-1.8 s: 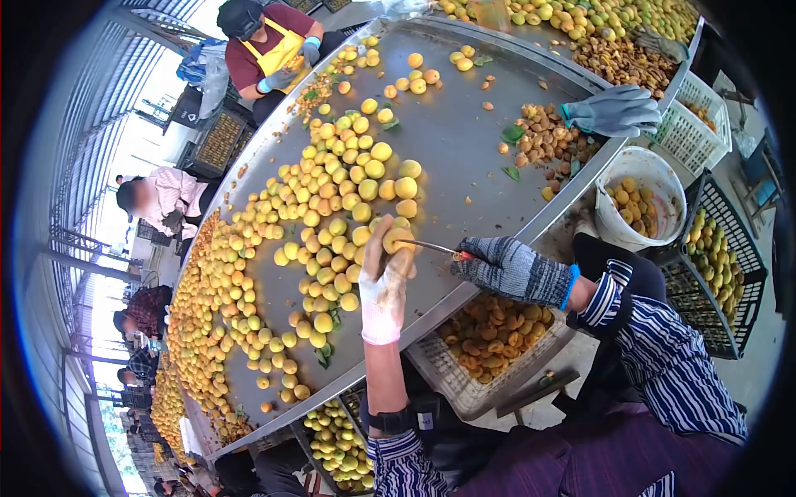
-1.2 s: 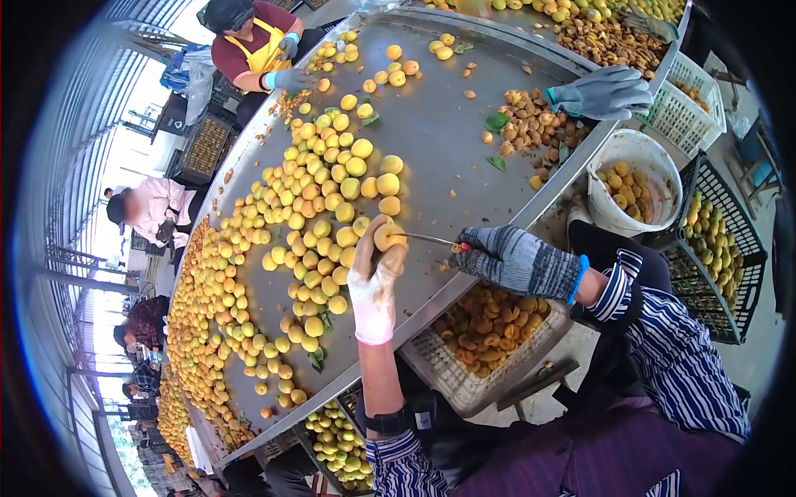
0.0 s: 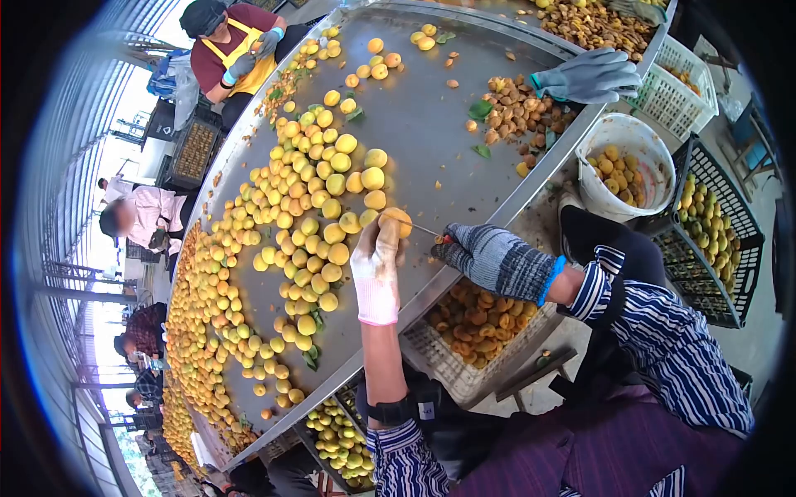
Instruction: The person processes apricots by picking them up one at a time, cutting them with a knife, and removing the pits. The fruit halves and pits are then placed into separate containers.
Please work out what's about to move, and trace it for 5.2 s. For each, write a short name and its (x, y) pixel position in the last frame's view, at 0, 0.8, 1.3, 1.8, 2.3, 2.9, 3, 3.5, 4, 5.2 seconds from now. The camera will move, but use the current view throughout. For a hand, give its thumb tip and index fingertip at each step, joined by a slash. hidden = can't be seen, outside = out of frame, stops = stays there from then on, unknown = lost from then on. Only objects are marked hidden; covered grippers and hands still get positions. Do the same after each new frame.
curved knife with red handle: (438, 236) (431, 242) (432, 240) (412, 235) (419, 219) (486, 121) (489, 119) (442, 171) (460, 141) (425, 165)
orange-yellow apricot: (396, 224) (405, 232) (410, 230) (398, 231) (395, 235) (431, 246) (452, 246) (459, 261) (452, 266) (379, 249)
left hand: (391, 218)/(395, 221) (386, 223)/(414, 233) (424, 230)/(404, 222) (399, 236)/(391, 220) (381, 235)/(395, 227) (404, 226)/(442, 226) (422, 226)/(461, 224) (480, 263)/(439, 227) (453, 253)/(433, 241) (342, 232)/(375, 234)
right hand: (440, 253)/(452, 247) (437, 259)/(444, 251) (436, 257)/(431, 225) (416, 253)/(403, 235) (422, 232)/(416, 241) (452, 138)/(436, 147) (450, 131)/(430, 141) (410, 203)/(392, 188) (429, 158)/(417, 167) (395, 182)/(406, 164)

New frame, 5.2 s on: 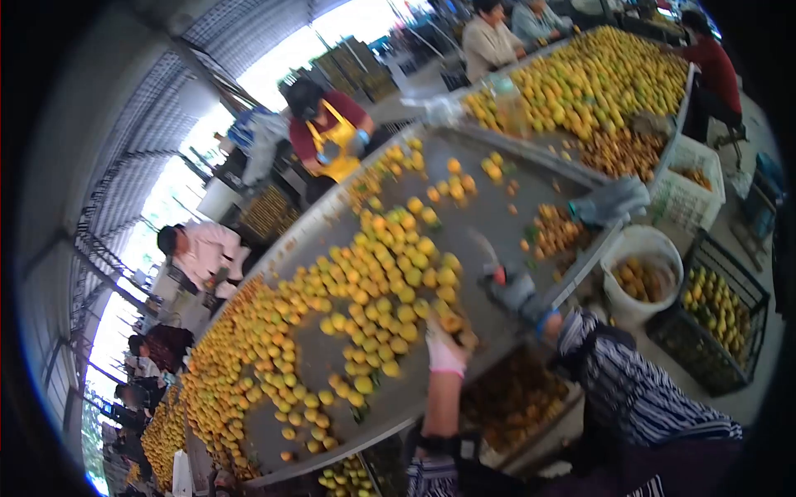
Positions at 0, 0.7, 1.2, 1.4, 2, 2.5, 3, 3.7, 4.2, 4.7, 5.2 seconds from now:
curved knife with red handle: (495, 268) (576, 211) (573, 216) (572, 219) (552, 229) (522, 252) (496, 290) (497, 294) (497, 293) (493, 286) (467, 301)
yellow apricot: hidden hidden hidden hidden (342, 320) (358, 319) (473, 305) (470, 320) (462, 321) (455, 320) (440, 338)
left hand: (428, 308)/(451, 313) (528, 291)/(520, 278) (556, 398)/(552, 381) (545, 393)/(542, 371) (355, 315)/(347, 315) (371, 324)/(360, 314) (479, 318)/(463, 305) (477, 336)/(468, 312) (460, 315)/(463, 311) (455, 316)/(456, 316) (423, 333)/(441, 331)
right hand: (475, 277)/(482, 267) (561, 212)/(551, 210) (553, 221)/(544, 218) (552, 221)/(544, 220) (537, 232)/(529, 237) (509, 264)/(502, 267) (482, 298)/(481, 312) (483, 312)/(479, 306) (485, 309)/(483, 305) (485, 304)/(485, 304) (461, 312)/(459, 311)

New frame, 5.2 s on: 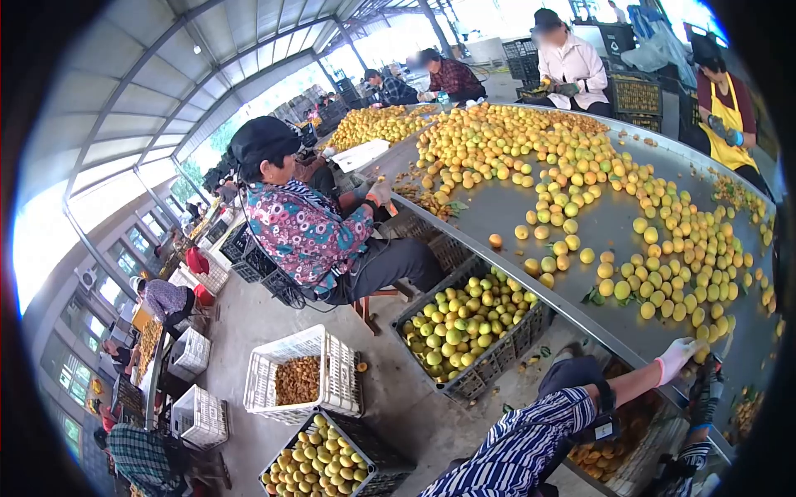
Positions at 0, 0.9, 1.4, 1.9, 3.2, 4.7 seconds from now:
curved knife with red handle: (720, 360) (722, 383) (728, 393) (726, 391) (714, 388) (726, 396)
yellow apricot: (700, 352) (708, 369) (724, 374) (723, 359) stops
left hand: (704, 335)/(703, 349) (712, 347)/(708, 373) (724, 370)/(725, 372) (723, 365)/(727, 347) (720, 360)/(723, 350) (729, 351)/(721, 353)
right hand: (712, 359)/(710, 356) (714, 383)/(718, 381) (723, 391)/(719, 392) (722, 393)/(721, 394) (708, 394)/(706, 400) (722, 402)/(718, 406)

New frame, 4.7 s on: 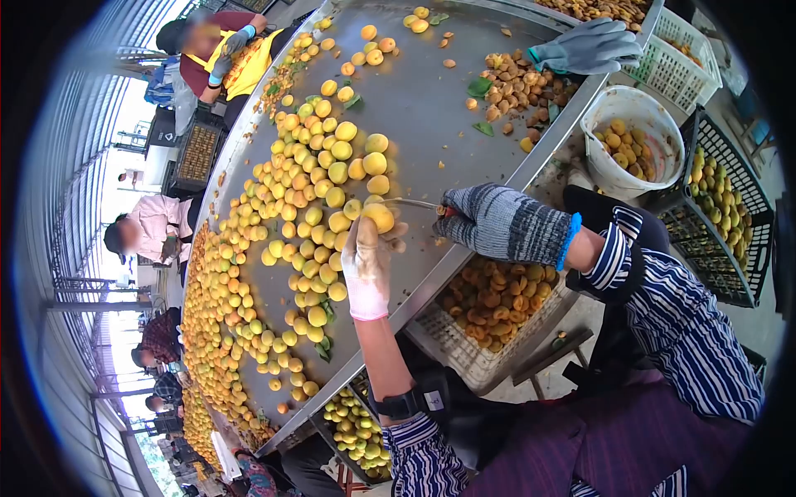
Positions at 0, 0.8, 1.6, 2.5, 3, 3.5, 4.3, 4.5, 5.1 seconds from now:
curved knife with red handle: (440, 209) (439, 218) (424, 226) (421, 225) (416, 226) (413, 227) (426, 217) (413, 221) (416, 226)
yellow apricot: (377, 219) (383, 219) (385, 214) (402, 221) stops
left hand: (364, 220)/(380, 208) (381, 222)/(381, 200) (360, 212)/(394, 207) (393, 217)/(394, 216) (372, 227)/(379, 218) (393, 220)/(386, 217) (402, 215)/(396, 225) (394, 217)/(394, 224) (374, 218)/(392, 213)
right hand: (444, 225)/(456, 218) (445, 234)/(454, 225) (432, 242)/(441, 231) (429, 242)/(420, 204) (417, 243)/(407, 207) (415, 246)/(405, 203) (430, 238)/(419, 209) (420, 241)/(409, 211) (425, 245)/(411, 203)

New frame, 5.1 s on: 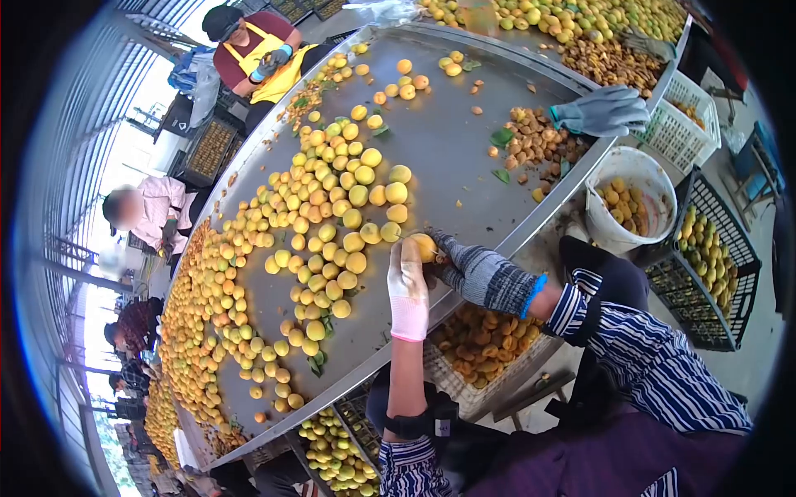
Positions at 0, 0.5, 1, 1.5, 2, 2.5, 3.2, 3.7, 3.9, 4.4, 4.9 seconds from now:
curved knife with red handle: (438, 253) (452, 254) (450, 253) (451, 252) (444, 255) (448, 257) (446, 245) (457, 200) (462, 94) (459, 131) (457, 137)
yellow apricot: (420, 247) (435, 244) (431, 239) (435, 240) (426, 243) (426, 247) (422, 245) (387, 248) (411, 249) (447, 263) (451, 261)
left hand: (404, 240)/(415, 239) (420, 239)/(428, 236) (410, 228)/(435, 244) (434, 235)/(426, 233) (425, 241)/(414, 236) (422, 255)/(406, 239) (427, 255)/(411, 230) (391, 253)/(388, 229) (408, 257)/(409, 225) (429, 273)/(457, 245) (441, 264)/(459, 245)
right hand: (445, 272)/(435, 232) (465, 270)/(460, 231) (467, 275)/(459, 239) (460, 270)/(455, 237) (445, 266)/(436, 231) (444, 258)/(438, 245) (447, 256)/(448, 266) (442, 232)/(435, 220) (426, 124)/(412, 113) (411, 134)/(388, 137) (431, 161)/(409, 156)

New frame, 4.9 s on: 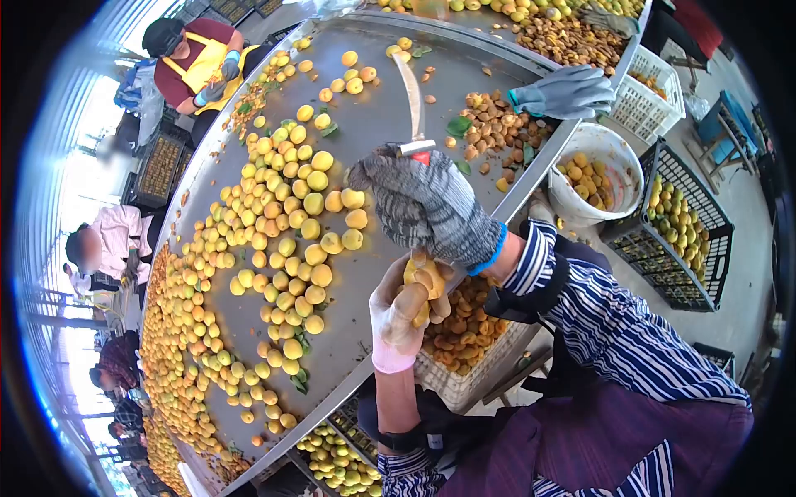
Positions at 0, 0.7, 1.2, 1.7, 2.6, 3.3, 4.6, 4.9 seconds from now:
curved knife with red handle: (419, 148) (419, 151) (427, 171) (451, 133) (449, 145) (404, 212) (440, 151) (435, 163)
yellow apricot: (423, 278) (445, 278) (457, 278) (435, 263) (447, 261) (395, 270) (429, 273) (425, 275)
left hand: (414, 288)/(428, 258) (439, 290)/(449, 263) (470, 282)/(452, 267) (442, 276)/(426, 240) (460, 266)/(442, 241) (369, 252)/(378, 232) (384, 266)/(436, 255) (387, 263)/(422, 252)
right hand: (392, 180)/(366, 174) (401, 179)/(379, 173) (401, 188)/(395, 201) (411, 146)/(402, 156) (410, 161)/(406, 171) (395, 237)/(401, 233) (396, 159)/(388, 155) (389, 173)/(383, 178)

